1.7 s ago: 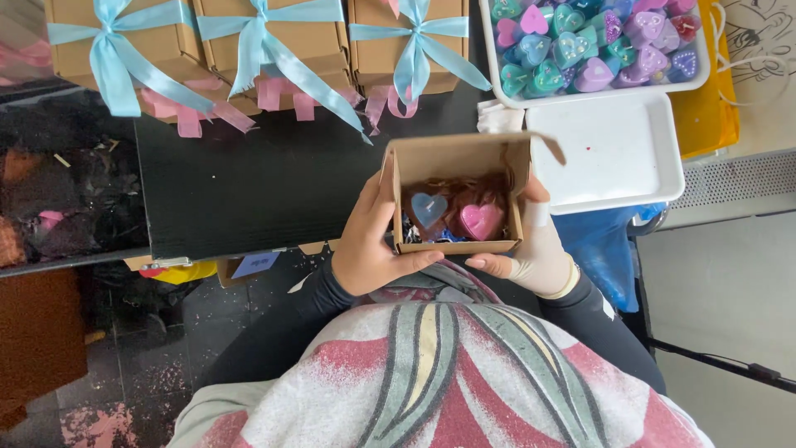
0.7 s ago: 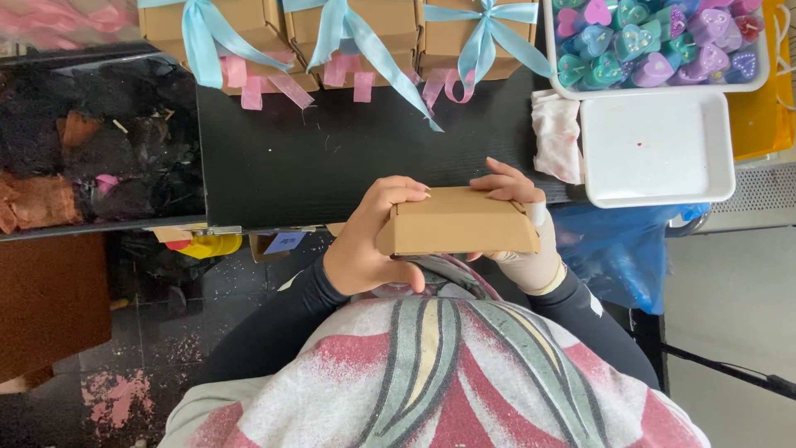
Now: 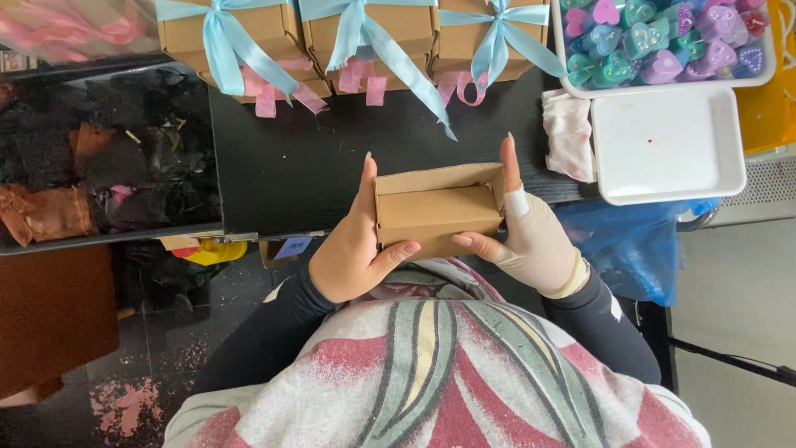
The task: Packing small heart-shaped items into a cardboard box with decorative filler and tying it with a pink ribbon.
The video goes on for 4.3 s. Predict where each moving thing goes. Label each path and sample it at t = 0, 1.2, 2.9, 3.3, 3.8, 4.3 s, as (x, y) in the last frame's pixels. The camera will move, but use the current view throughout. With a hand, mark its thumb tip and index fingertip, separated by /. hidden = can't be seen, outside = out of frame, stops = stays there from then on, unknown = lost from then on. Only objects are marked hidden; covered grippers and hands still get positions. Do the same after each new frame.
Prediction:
small brown cardboard box: (439, 214) (439, 158) stops
blue plastic bag: (624, 249) (624, 249) (584, 242) (586, 239) (588, 240) (591, 234)
left hand: (416, 245)/(366, 160) (416, 203)/(409, 127) (490, 249)/(511, 222) (487, 242)/(510, 217) stops
right hand: (456, 242)/(511, 138) (601, 222)/(643, 231) (535, 223)/(528, 217) (529, 229)/(530, 228) (527, 244)/(524, 243) (527, 220)/(530, 217)

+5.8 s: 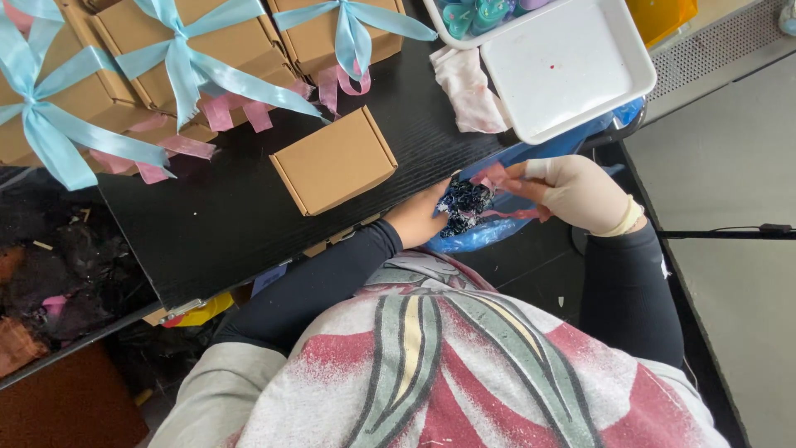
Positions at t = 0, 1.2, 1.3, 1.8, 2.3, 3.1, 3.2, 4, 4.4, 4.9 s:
small brown cardboard box: (333, 161) (333, 161) (333, 161) (333, 161) (333, 161) (333, 161) (333, 161) (333, 161) (333, 161) (285, 176)
pink satin ribbon: (495, 180) (380, 196) (349, 191) (276, 236) (315, 246) (325, 205) (325, 215) (330, 197) (278, 254) (301, 241)
blue plastic bag: (504, 205) (400, 237) stops
left hand: (444, 216)/(448, 172) (226, 235)/(236, 217) (182, 232)/(180, 194) (220, 241)/(209, 198) (285, 271)/(299, 280) (277, 260)/(265, 241) (299, 272)/(282, 239) (240, 232)/(219, 199) (199, 251)/(202, 255) (267, 246)/(306, 231)
right hand: (513, 184)/(502, 184) (523, 154)/(526, 159) (508, 157)/(514, 163) (423, 156)/(415, 129) (317, 236)/(284, 224) (351, 196)/(344, 186) (340, 191)/(313, 181) (392, 172)/(348, 136) (354, 197)/(307, 130) (312, 231)/(289, 140)

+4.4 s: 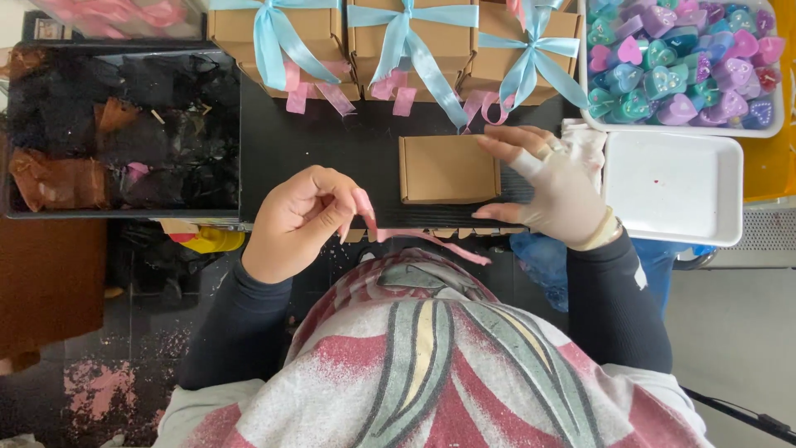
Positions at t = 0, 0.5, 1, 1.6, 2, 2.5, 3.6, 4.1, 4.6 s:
small brown cardboard box: (449, 168) (431, 171) (398, 198) (401, 206) (416, 198) (411, 234) (429, 192) stops
pink satin ribbon: (398, 234) (400, 230) (363, 249) (451, 208) (469, 183) hidden (476, 178) (470, 184) hidden
left hand: (347, 202)/(349, 207) (387, 223)/(410, 224) (373, 211)/(388, 185) (376, 199)/(391, 168) (400, 190)/(392, 165) (387, 207)/(416, 175) (417, 184)/(388, 135) (360, 165)/(356, 87) (493, 199)/(531, 127)
right hand: (480, 214)/(480, 143) (434, 227)/(466, 145) (496, 205)/(483, 147) (449, 191)/(425, 152) (480, 184)/(463, 148) (443, 235)/(419, 212) (474, 177)/(475, 192) (483, 178)/(496, 153) (444, 192)/(447, 183)

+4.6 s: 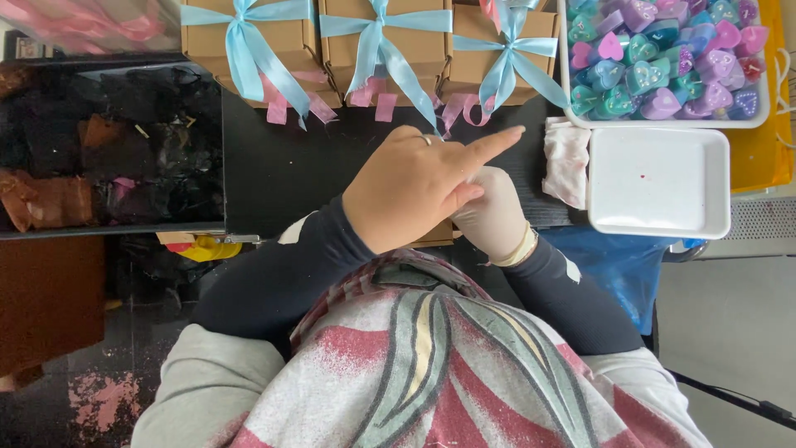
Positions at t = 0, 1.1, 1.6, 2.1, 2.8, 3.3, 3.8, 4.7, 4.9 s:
small brown cardboard box: (434, 234) (426, 202) (429, 200) (431, 206) (421, 180) (428, 209) (441, 211) (467, 205) (469, 208)
pink satin ribbon: hidden (485, 181) (498, 183) (485, 210) (461, 179) (438, 184) (422, 216) (459, 200) (460, 203)
left hand: (480, 195)/(511, 122) (433, 260)/(468, 161) (435, 258)/(468, 176) (451, 257)/(467, 173) (440, 209)/(459, 164) (437, 191)/(440, 141) (442, 189)/(435, 132) (436, 187)/(443, 149) (439, 188)/(446, 150)
right hand: (432, 190)/(436, 182) (526, 167)/(519, 184) (546, 171)/(540, 190) (537, 225)/(564, 201) (382, 266)/(383, 262) (459, 156)/(465, 132) (447, 170)/(449, 140) (490, 221)/(501, 234) (494, 224)/(497, 240)

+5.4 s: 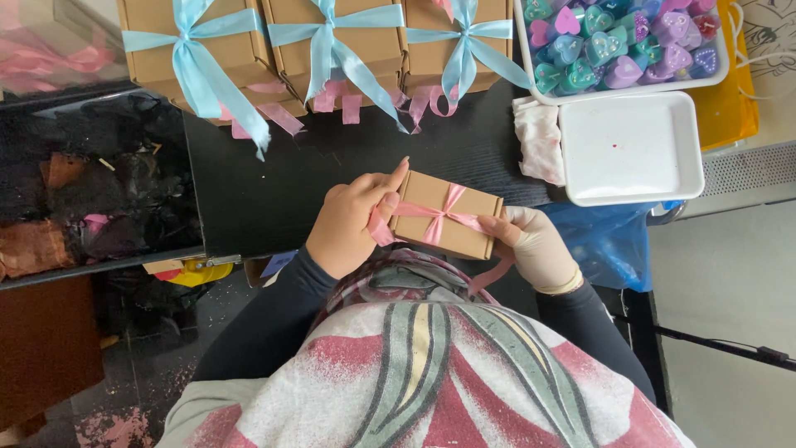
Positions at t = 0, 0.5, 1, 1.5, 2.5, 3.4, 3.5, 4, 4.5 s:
small brown cardboard box: (444, 215) (485, 225) (475, 224) (409, 236) (361, 242) (356, 240) (355, 239) (364, 220) (384, 207)
pink satin ribbon: (442, 214) (484, 224) (474, 224) (410, 233) (364, 239) (366, 239) (364, 236) (371, 217) (397, 195)
left hand: (395, 198)/(405, 164) (349, 268)/(360, 270) (341, 294)/(388, 254) (345, 243)/(384, 230) (296, 202)/(361, 198) (291, 196)/(382, 187) (287, 191)/(377, 183) (362, 210)/(327, 146) (387, 187)/(362, 131)
right hand: (486, 218)/(480, 234) (538, 208)/(524, 216) (534, 197)/(518, 201) (475, 203)/(466, 214) (439, 234)/(432, 232) (439, 234)/(423, 224) (437, 230)/(426, 223) (422, 218)/(442, 228) (439, 184)/(437, 205)

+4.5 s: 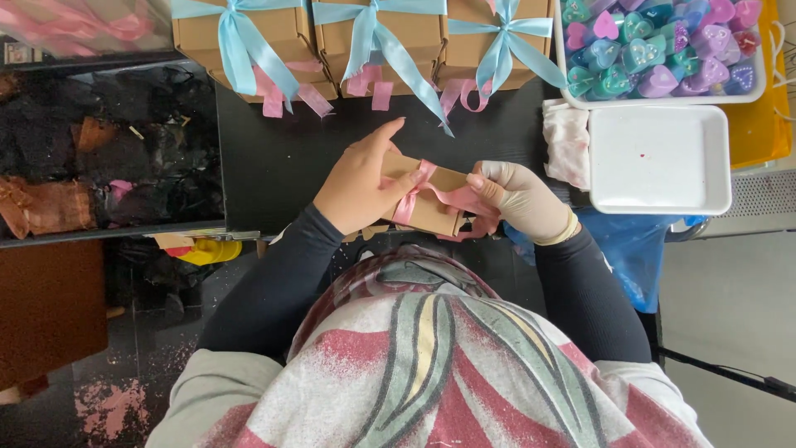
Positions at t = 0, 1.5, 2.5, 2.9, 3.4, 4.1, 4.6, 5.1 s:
small brown cardboard box: (423, 195) (438, 196) (438, 196) (454, 193) (455, 192) (459, 200) (458, 198) (449, 185)
pink satin ribbon: (429, 187) (403, 178) (433, 184) (440, 184) (443, 174) (446, 179) (448, 179) (462, 209)
left hand: (421, 177)/(399, 120) (376, 180)/(365, 138) (337, 176)/(325, 183) (446, 202)/(439, 179) (446, 197)/(439, 185) (446, 196)/(453, 153) (449, 194)/(455, 152) (430, 176)/(448, 126)
right hand: (474, 178)/(469, 199) (482, 174)/(464, 202) (503, 178)/(494, 198) (499, 181)/(490, 203) (477, 203)/(459, 213) (452, 224)/(467, 206) (447, 215)/(460, 201) (515, 279)/(514, 265)

